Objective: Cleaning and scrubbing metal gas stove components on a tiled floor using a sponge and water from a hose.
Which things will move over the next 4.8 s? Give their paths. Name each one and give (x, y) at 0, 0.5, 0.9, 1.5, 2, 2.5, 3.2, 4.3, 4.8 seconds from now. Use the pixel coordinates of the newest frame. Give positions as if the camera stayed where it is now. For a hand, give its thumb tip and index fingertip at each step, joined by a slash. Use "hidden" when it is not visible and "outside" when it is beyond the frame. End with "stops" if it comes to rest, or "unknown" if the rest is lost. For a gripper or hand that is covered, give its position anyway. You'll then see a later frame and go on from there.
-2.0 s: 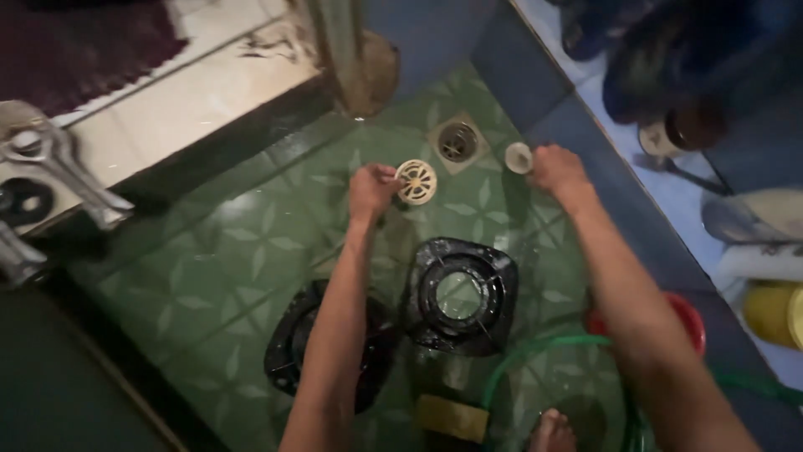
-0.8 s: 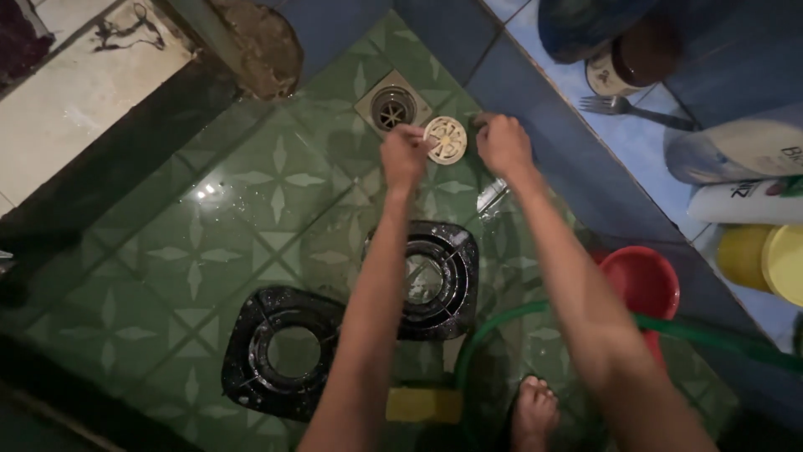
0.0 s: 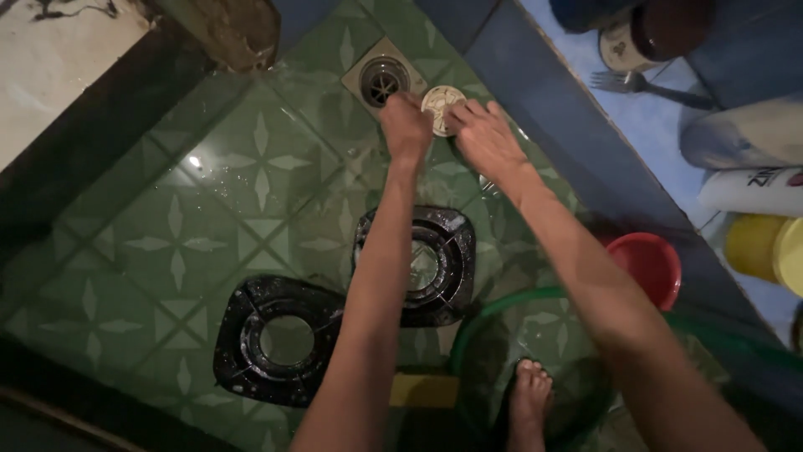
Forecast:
round cream drain cover: (443, 110) (441, 114) (407, 116) (377, 105) (387, 134) stops
black square stove grate: (285, 340) (285, 340) (285, 340) (285, 340) (285, 340) (317, 360) stops
yellow sponge: (423, 390) (423, 390) (423, 390) (423, 390) (423, 390) (423, 390) (416, 403) (381, 367) (371, 396)
left hand: (424, 110)/(418, 104) (348, 73)/(340, 88) (193, 144)/(196, 159) (132, 179)/(145, 196) (249, 253)/(244, 256) (288, 326)/(283, 313) (311, 374)/(279, 347) (312, 372)/(292, 346) (312, 370)/(294, 345)
right hand: (461, 139)/(449, 120) (440, 145)/(443, 82) (418, 151)/(418, 86) (384, 130)/(391, 78) (453, 238)/(463, 211) (609, 415)/(614, 411) (417, 431)/(408, 388) (381, 404)/(367, 377) (387, 409)/(385, 386)

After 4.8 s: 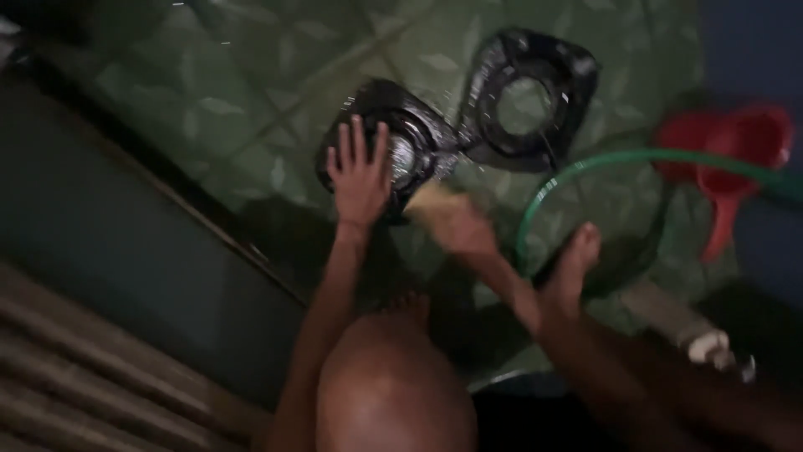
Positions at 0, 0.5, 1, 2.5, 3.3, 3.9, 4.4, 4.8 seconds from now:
black square stove grate: (524, 103) (524, 103) (524, 103) (534, 108) (533, 103) (573, 109) (561, 106) (561, 106)
yellow sponge: (433, 205) (459, 235) (470, 246) (570, 169) (502, 193) (476, 276) stops
soap pump bottle: (681, 326) (681, 326) (681, 326) (681, 326) (681, 326) (658, 309) (705, 326) (659, 139)
left hand: (386, 162)/(381, 126) (388, 157)/(377, 119) (394, 150)/(379, 110) (506, 119)/(525, 69) (498, 119)/(519, 68) (532, 128)/(553, 96) (543, 124)/(553, 112) (593, 67)/(636, 64)
right hand: (443, 221)/(447, 200) (461, 254)/(476, 219) (581, 246)/(582, 236) (517, 188)/(536, 171) (508, 212)/(531, 189) (709, 350)/(722, 361) (768, 356)/(789, 351) (697, 159)/(710, 138)

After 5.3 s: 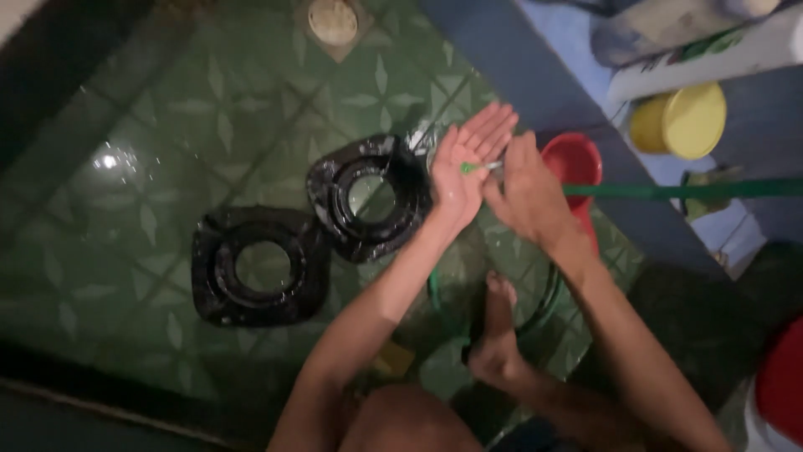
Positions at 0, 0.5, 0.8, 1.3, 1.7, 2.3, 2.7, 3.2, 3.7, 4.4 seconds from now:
black square stove grate: (369, 197) (369, 197) (369, 197) (399, 209) (401, 222) (396, 221) (398, 230) (403, 239) (391, 244) (386, 240)
yellow sponge: (393, 359) (393, 359) (393, 359) (393, 359) (393, 359) (393, 359) (393, 359) (393, 359) (393, 359) (394, 386)
left hand: (454, 125)/(497, 106) (384, 244)/(405, 210) (355, 236)/(379, 210) (370, 220)/(342, 187) (361, 239)/(349, 195) (415, 148)/(397, 109) (426, 171)/(427, 134) (386, 269)/(363, 232) (421, 303)/(413, 263) (376, 290)/(365, 254)
right hand: (495, 178)/(514, 144) (381, 264)/(388, 202) (368, 262)/(371, 215) (405, 285)/(414, 244) (432, 231)/(445, 193) (423, 233)/(431, 194) (415, 223)/(435, 185) (409, 275)/(433, 229) (416, 363)/(418, 334) (409, 386)/(392, 353)

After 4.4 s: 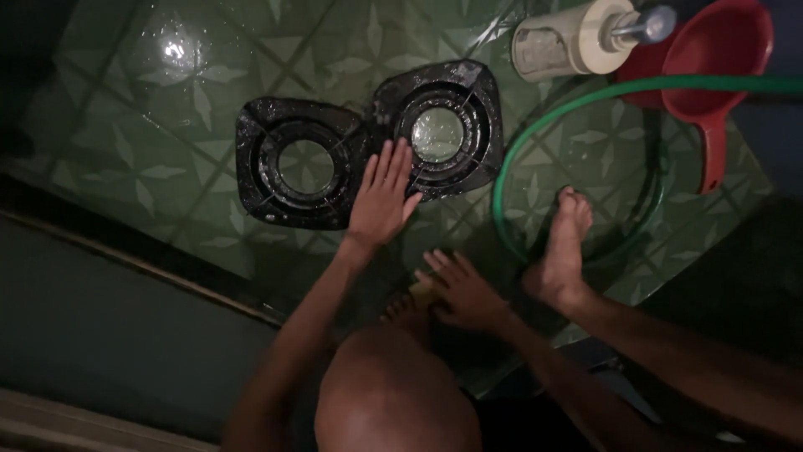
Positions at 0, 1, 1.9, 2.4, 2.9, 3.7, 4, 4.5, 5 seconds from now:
black square stove grate: (437, 132) (433, 134) (450, 108) (449, 113) (452, 119) (436, 115) (429, 110) (430, 114) (447, 91)
yellow sponge: (428, 291) (459, 201) (462, 179) (508, 169) (496, 181) (460, 168) (459, 176) (489, 151) (539, 158)
left hand: (418, 193)/(409, 150) (416, 189)/(410, 149) (448, 191)/(443, 141) (446, 192)/(439, 144) (441, 195)/(434, 147) (438, 196)/(421, 140) (434, 196)/(417, 137) (432, 195)/(416, 138) (395, 156)/(406, 99)
right hand: (441, 294)/(427, 260) (453, 220)/(467, 204) (465, 196)/(471, 166) (482, 196)/(487, 173) (483, 201)/(499, 161) (465, 177)/(480, 157) (460, 191)/(461, 154) (477, 187)/(484, 171) (524, 173)/(554, 124)

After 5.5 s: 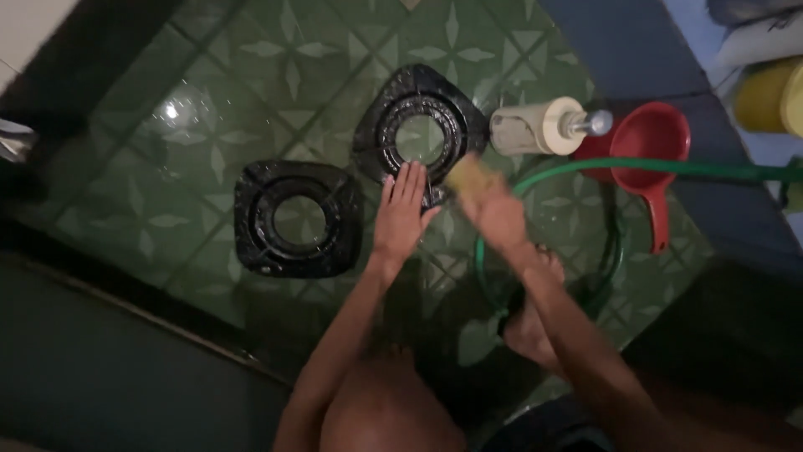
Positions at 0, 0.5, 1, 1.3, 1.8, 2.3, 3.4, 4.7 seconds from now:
black square stove grate: (419, 138) (424, 140) (424, 147) (427, 153) (433, 169) (416, 196) (435, 127) (455, 165)
yellow sponge: (468, 178) (483, 166) (468, 238) (463, 275) (649, 282) (586, 287) (578, 223) (573, 250)
left hand: (440, 209)/(422, 167) (434, 211)/(419, 168) (410, 215)/(414, 176) (397, 209)/(402, 172) (384, 194)/(390, 177) (379, 163)/(370, 159) (370, 161)/(379, 148) (454, 220)/(435, 194)
right hand: (455, 202)/(465, 170) (468, 198)/(476, 179) (461, 249)/(485, 213) (446, 286)/(473, 251) (623, 287)/(618, 258) (571, 292)/(553, 247) (542, 240)/(568, 211) (637, 241)/(643, 217)

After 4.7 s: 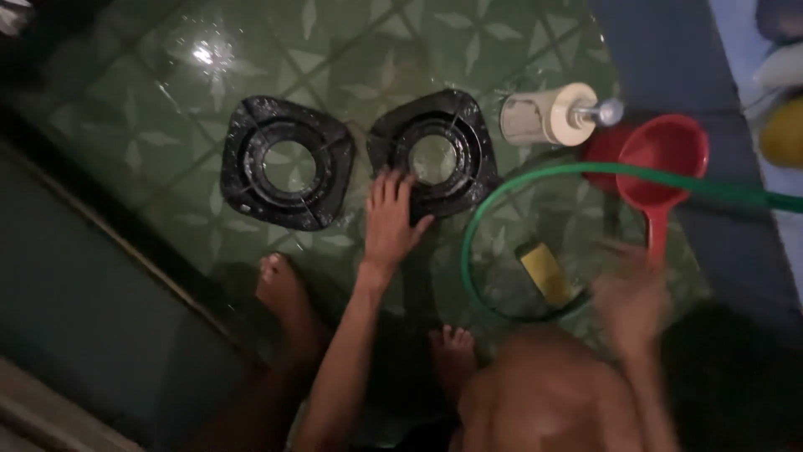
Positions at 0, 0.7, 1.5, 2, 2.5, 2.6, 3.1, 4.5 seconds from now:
black square stove grate: (433, 157) (424, 149) (423, 152) (422, 156) (426, 167) (425, 167) (438, 161) (453, 162)
worn green scouring pad: hidden (422, 192) (430, 192) (448, 184) (462, 179) (460, 177) (465, 179) (464, 204)
left hand: (423, 214)/(407, 184) (426, 213)/(400, 158) (426, 212)/(400, 160) (425, 213)/(398, 161) (425, 228)/(421, 167) (442, 229)/(427, 183) (447, 214)/(429, 179) (459, 224)/(434, 175)
right hand: (606, 269)/(616, 244) (447, 202)/(437, 180) (447, 211)/(428, 187) (451, 211)/(433, 189) (486, 200)/(463, 179) (478, 200)/(460, 176) (486, 200)/(466, 175) (481, 228)/(464, 206)

